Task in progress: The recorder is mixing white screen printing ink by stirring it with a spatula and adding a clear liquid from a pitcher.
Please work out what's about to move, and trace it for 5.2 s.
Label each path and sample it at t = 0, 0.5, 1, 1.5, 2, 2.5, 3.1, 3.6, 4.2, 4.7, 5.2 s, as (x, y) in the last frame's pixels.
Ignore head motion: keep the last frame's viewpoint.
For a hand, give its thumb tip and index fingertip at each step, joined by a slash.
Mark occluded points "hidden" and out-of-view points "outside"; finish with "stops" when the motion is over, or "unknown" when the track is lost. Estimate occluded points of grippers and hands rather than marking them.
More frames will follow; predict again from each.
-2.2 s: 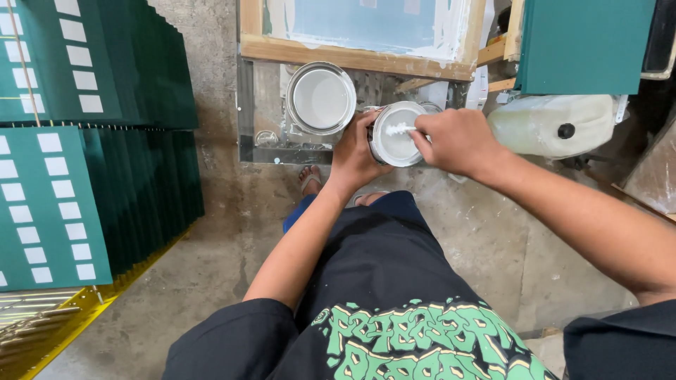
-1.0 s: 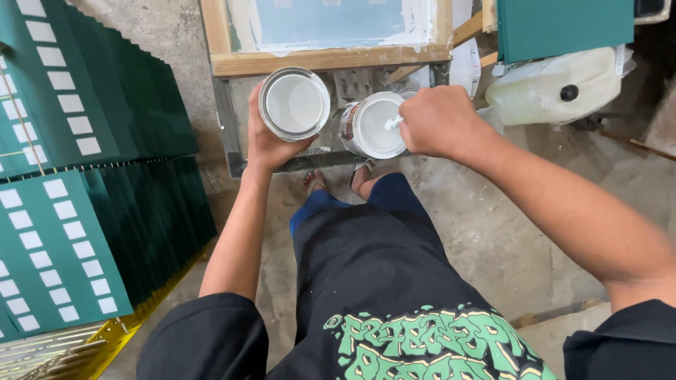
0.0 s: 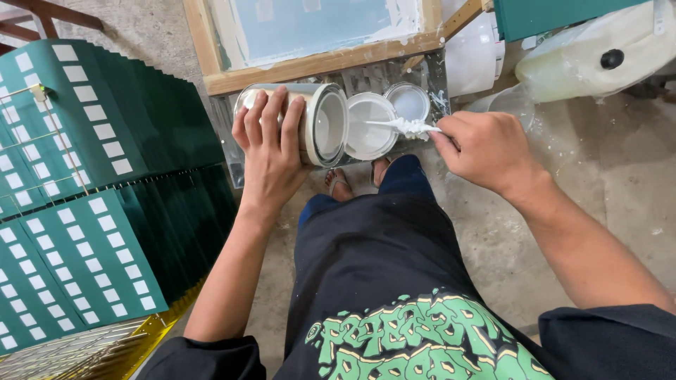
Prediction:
open white ink can: (294, 125) (302, 106) (306, 103) (310, 102) (307, 102) (309, 110) (311, 110) (308, 108) (315, 111) (309, 112) (296, 117)
ink-coated spatula: (410, 127) (426, 124) (434, 130) (440, 128) (444, 129) (453, 118) (446, 112) (435, 114) (429, 89) (421, 100) (408, 128)
left hand: (312, 147)/(298, 99) (304, 134)/(321, 81) (304, 128)/(333, 76) (304, 130)/(336, 78) (304, 134)/(331, 79) (316, 139)/(322, 84) (316, 135)/(320, 88) (319, 134)/(313, 86) (318, 143)/(316, 91) (327, 138)/(301, 93) (312, 137)/(280, 101)
right hand: (434, 135)/(444, 135) (452, 135)/(458, 134) (461, 141)/(467, 139) (470, 142)/(477, 139) (473, 143)/(480, 139) (487, 129)/(497, 130) (481, 117)/(490, 110) (477, 111)/(480, 101) (467, 96)/(478, 89) (454, 104)/(467, 94) (449, 131)/(453, 121)

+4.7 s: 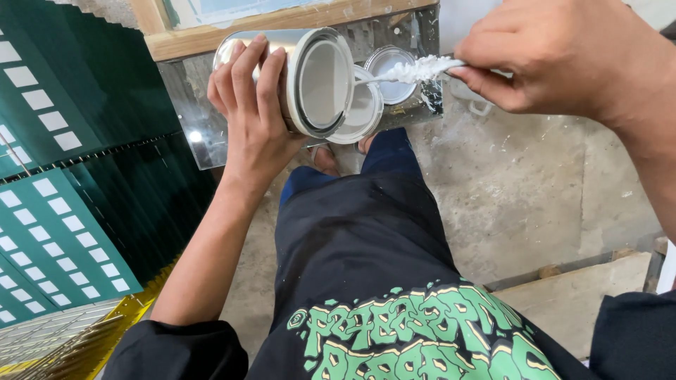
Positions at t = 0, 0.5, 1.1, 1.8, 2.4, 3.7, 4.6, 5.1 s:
open white ink can: (287, 81) (268, 89) (206, 102) (210, 109) (211, 110) (209, 98) stops
open white ink can: (359, 107) (359, 107) (359, 107) (359, 107) (359, 107) (345, 110) (349, 118) (332, 90)
ink-coated spatula: (420, 70) (401, 107) (340, 106) (327, 110) (347, 98) (351, 100) (352, 112) (359, 49)
left hand: (310, 111)/(276, 58) (293, 109)/(251, 68) (264, 109)/(170, 100) (266, 112)/(182, 104) (267, 118)/(181, 107) (362, 152)/(303, 94) (361, 145)/(318, 96) unknown
right hand: (460, 76)/(477, 64) (452, 110)/(459, 98) (365, 109)/(375, 103) (351, 120)/(364, 119) (364, 123)/(372, 120) (361, 118)/(375, 114) (363, 125)/(370, 110) outside

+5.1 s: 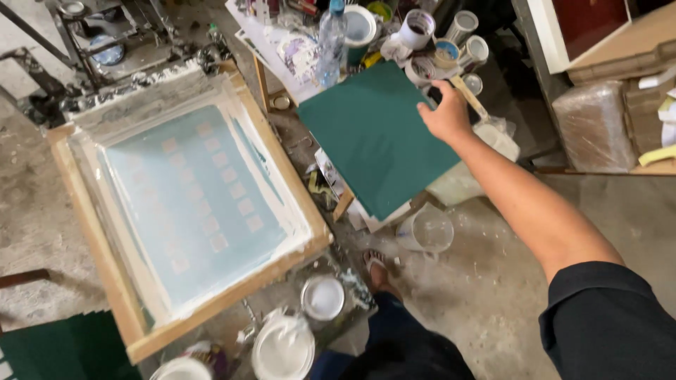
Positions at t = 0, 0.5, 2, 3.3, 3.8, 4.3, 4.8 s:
open white ink can: (184, 368) (184, 368) (184, 368) outside outside outside outside
crumpled white rag: (395, 47) (395, 47) (463, 102) (229, 345) (239, 341) outside outside
roll of tape: (417, 28) (437, 14) (477, 9) hidden hidden hidden hidden
right hand: (417, 108)/(431, 83) (432, 41)/(441, 36) (484, 144)/(473, 101) (250, 348)/(241, 333) (259, 340)/(256, 325) outside outside

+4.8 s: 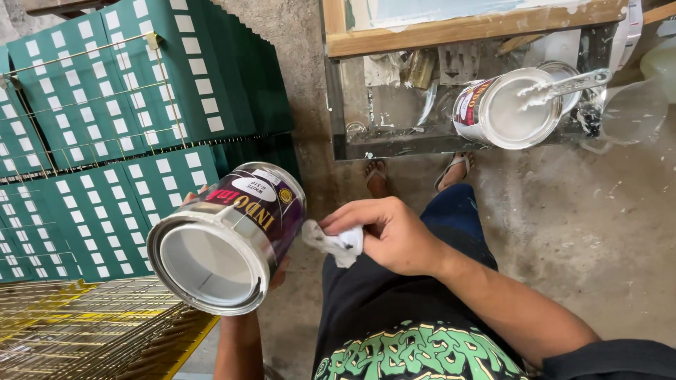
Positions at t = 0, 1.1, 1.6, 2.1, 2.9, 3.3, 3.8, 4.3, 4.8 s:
open white ink can: (227, 237) (232, 254) (225, 256) (314, 179) (347, 133) (362, 136) (385, 140) (373, 148) (373, 148)
open white ink can: (508, 109) (508, 109) (508, 109) (508, 109) (508, 109) (508, 109) (508, 109) (508, 109) (505, 147)
ink-coated spatula: (558, 88) (558, 88) (558, 88) (558, 88) (546, 103) (516, 107) (520, 128) (518, 135) (513, 151)
crumpled white rag: (334, 242) (389, 133) (341, 168) (388, 121) (421, 126) stops
left hand: (199, 246)/(199, 204) (284, 263)/(205, 230) (281, 267)/(202, 232) (352, 189)/(277, 162) (376, 148)/(312, 124) (390, 155)/(329, 128) (411, 162)/(350, 129) (499, 207)/(449, 167) (511, 174)/(443, 136)
right hand: (348, 224)/(331, 216) (409, 135)/(396, 119) (365, 172)/(346, 160) (394, 150)/(403, 126) (556, 113)/(572, 86) (551, 127)/(556, 123) (559, 145)/(561, 143) (548, 144)/(559, 139) (541, 158)/(552, 153)

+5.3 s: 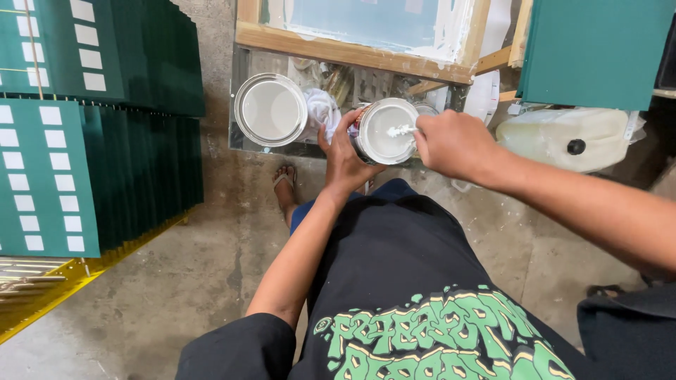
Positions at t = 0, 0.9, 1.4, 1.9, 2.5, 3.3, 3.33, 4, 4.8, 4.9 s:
open white ink can: (384, 131) (386, 129) (386, 130) (388, 129) (389, 129) (388, 132) (388, 132) (389, 133) (374, 117) (374, 117)
ink-coated spatula: (402, 131) (394, 128) (394, 131) (405, 125) (471, 152) (444, 161) (445, 161) (467, 136) (487, 148) (461, 137)
left hand: (389, 162)/(347, 110) (385, 159)/(356, 115) (385, 160)/(357, 115) (386, 158)/(357, 115) (387, 158)/(362, 115) (388, 157)/(358, 117) (388, 157)/(358, 118) (387, 161)/(359, 120) (306, 157)/(240, 124) (293, 146)/(215, 111)
right hand: (415, 136)/(426, 137) (411, 132)/(420, 133) (405, 135)/(417, 135) (420, 131)/(432, 134) (506, 159)/(512, 160) (496, 188)/(480, 169) (499, 189)/(481, 169) (499, 152)/(500, 154) (520, 160)/(513, 163) (500, 149)/(492, 154)

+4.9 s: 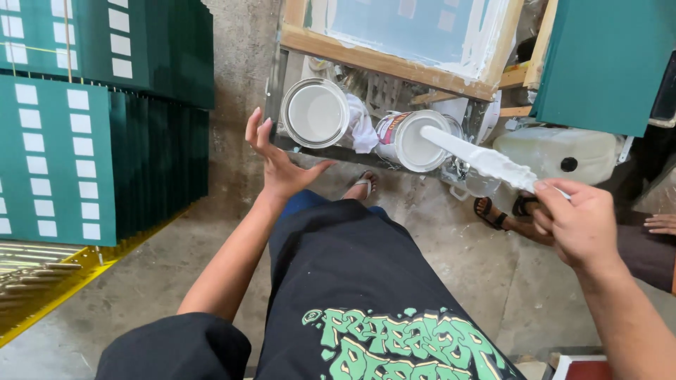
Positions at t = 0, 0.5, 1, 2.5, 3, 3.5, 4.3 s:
open white ink can: (315, 113) (317, 108) (312, 103) hidden hidden hidden (381, 133)
open white ink can: (414, 140) (414, 140) (415, 134) outside outside outside hidden
ink-coated spatula: (491, 163) (327, 117) stops
round metal can lid: (455, 140) (455, 140) (455, 140) (455, 140) (455, 140) (455, 140) (437, 118)
left hand: (332, 159)/(267, 121) (328, 139)/(300, 78) (327, 128)/(311, 75) unknown
right hand: (540, 186)/(530, 189) (328, 131)/(356, 85) (381, 154)/(441, 147) outside outside outside (426, 129)/(489, 105)

